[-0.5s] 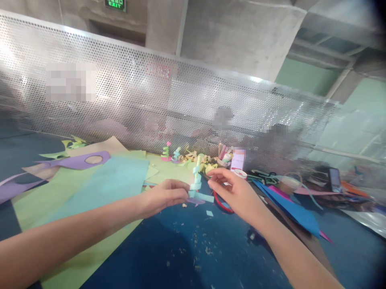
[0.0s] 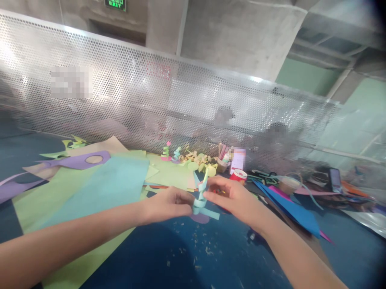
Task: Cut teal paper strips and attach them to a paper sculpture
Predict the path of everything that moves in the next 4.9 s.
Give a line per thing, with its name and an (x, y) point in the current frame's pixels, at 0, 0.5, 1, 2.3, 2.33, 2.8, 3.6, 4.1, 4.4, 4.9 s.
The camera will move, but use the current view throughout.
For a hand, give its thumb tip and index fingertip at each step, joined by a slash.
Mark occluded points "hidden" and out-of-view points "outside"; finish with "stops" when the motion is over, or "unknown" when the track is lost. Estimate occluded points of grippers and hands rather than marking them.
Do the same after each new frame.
teal spiral paper sculpture on purple base: (201, 201) (202, 201) (202, 200) (195, 200) (195, 201) (192, 206) (193, 210) stops
left hand: (194, 214)/(205, 214) (195, 211)/(205, 214) (194, 211)/(208, 211) (190, 209)/(198, 190) (190, 209)/(197, 190) (184, 213)/(193, 198) (187, 218)/(192, 205) (188, 218)/(194, 207) (188, 217)/(193, 207) (189, 217)/(193, 211)
right hand: (205, 193)/(201, 186) (204, 188)/(204, 188) (205, 194)/(201, 192) (197, 197)/(200, 197) (197, 197)/(200, 198) (200, 207)/(191, 200) (201, 218)/(202, 216) (204, 234)/(206, 221) (204, 237)/(203, 228) (204, 231)/(205, 219)

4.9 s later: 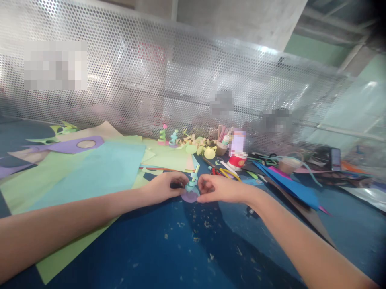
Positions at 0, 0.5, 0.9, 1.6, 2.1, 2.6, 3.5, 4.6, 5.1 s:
teal spiral paper sculpture on purple base: (191, 186) (193, 188) (194, 190) (188, 187) (189, 183) stops
left hand: (185, 192)/(190, 186) (187, 196)/(192, 187) (189, 197)/(193, 189) (187, 195)/(191, 185) (187, 192)/(188, 188) (187, 189)/(188, 177) (186, 197)/(192, 179) (182, 183)/(186, 182) (185, 189)/(187, 180)
right hand: (200, 203)/(202, 193) (202, 203)/(200, 199) (205, 200)/(202, 194) (207, 201)/(193, 189) (202, 203)/(195, 198) (191, 188)/(190, 190) (185, 194)/(189, 185) (188, 173)/(189, 174) (200, 162)/(191, 171)

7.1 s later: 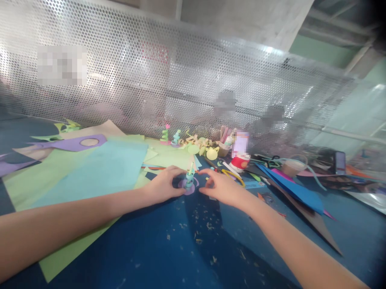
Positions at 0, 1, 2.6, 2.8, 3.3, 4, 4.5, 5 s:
teal spiral paper sculpture on purple base: (189, 181) (192, 177) (188, 165) (187, 163) (169, 139) (169, 138) (175, 140) (174, 140)
scissors with red and yellow handles: (225, 174) (225, 174) (224, 175) (223, 175) (223, 172) (203, 172) stops
left hand: (186, 190)/(189, 176) (187, 184)/(188, 183) (190, 174)/(190, 173) (190, 173)/(190, 172) (172, 151)/(172, 150) (172, 148)/(173, 147) (179, 151)/(181, 151) (181, 152)/(182, 150)
right hand: (202, 190)/(199, 178) (197, 184)/(194, 185) (225, 179)/(229, 178) (227, 180)/(230, 181) (211, 172)/(217, 183) (194, 175)/(203, 191) (194, 172)/(205, 186) (195, 172)/(206, 186)

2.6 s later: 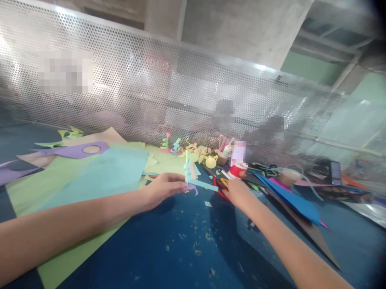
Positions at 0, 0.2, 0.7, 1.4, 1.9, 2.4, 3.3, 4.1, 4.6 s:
teal spiral paper sculpture on purple base: (188, 177) (187, 175) (171, 151) (171, 150) (176, 153) (176, 152) (176, 154) (175, 153) (180, 160)
scissors with red and yellow handles: (222, 185) (221, 185) (220, 183) (201, 183) (203, 181) (201, 181) (202, 181) (199, 181) (211, 182)
left hand: (190, 185)/(190, 185) (189, 185)/(190, 184) (173, 162)/(173, 162) (173, 159)/(174, 158) (180, 163)/(181, 163) (181, 165)/(182, 163) (181, 166)/(182, 166) (181, 165)/(183, 165) (182, 172)/(181, 168)
right hand: (223, 189)/(228, 188) (225, 190)/(228, 191) (210, 183)/(215, 193) (194, 186)/(202, 202) (194, 184)/(204, 197) (194, 185)/(205, 198) (195, 181)/(202, 197) (196, 179)/(195, 191) (202, 177)/(208, 189)

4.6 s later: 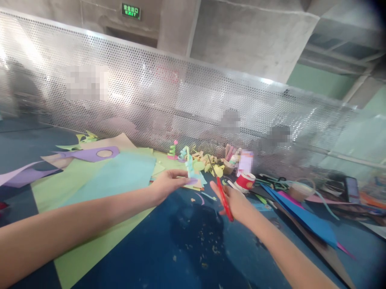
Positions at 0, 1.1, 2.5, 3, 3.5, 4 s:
teal spiral paper sculpture on purple base: (190, 169) (198, 200) (200, 201) (203, 203) stops
scissors with red and yellow handles: (221, 193) (224, 209) stops
left hand: (192, 180)/(191, 176) (195, 209)/(202, 197) (197, 210)/(201, 207) (200, 197)/(204, 201) (204, 202)/(201, 204) (205, 202)/(203, 205)
right hand: (211, 186)/(216, 199) (202, 201)/(198, 195) (207, 189)/(202, 183) (211, 183)/(209, 185) stops

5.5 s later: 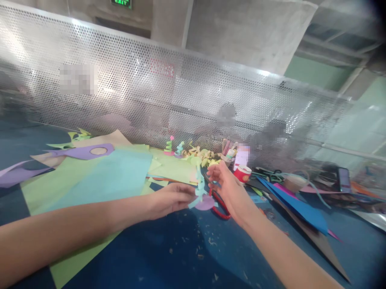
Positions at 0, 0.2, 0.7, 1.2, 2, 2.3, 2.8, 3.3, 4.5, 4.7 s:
teal spiral paper sculpture on purple base: (201, 192) (196, 180) (187, 178) (184, 182) (185, 187) stops
scissors with red and yellow handles: (218, 201) (218, 201) (218, 201) (218, 201) (219, 198) (219, 197) (218, 189) stops
dark blue hot glue gun: hidden hidden (260, 221) (260, 221) (260, 221) (260, 221) (260, 221) (260, 221) (269, 223) (270, 224)
small teal paper star: hidden hidden hidden hidden hidden hidden hidden (192, 165) (200, 204) (200, 204)
left hand: (197, 199)/(198, 194) (191, 187)/(191, 184) (185, 182)/(183, 180) (180, 187)/(180, 186) (180, 190)/(180, 189) (173, 183)/(178, 182) (184, 169)/(183, 166) (191, 170)/(193, 170) (191, 167)/(192, 170) (190, 166)/(192, 169)
right hand: (220, 164)/(209, 171) (210, 174)/(209, 176) (202, 190)/(204, 191) (208, 187)/(211, 194) (220, 201)/(222, 193) (223, 190)/(223, 187) (209, 172)/(209, 169) (195, 167)/(195, 166) unknown

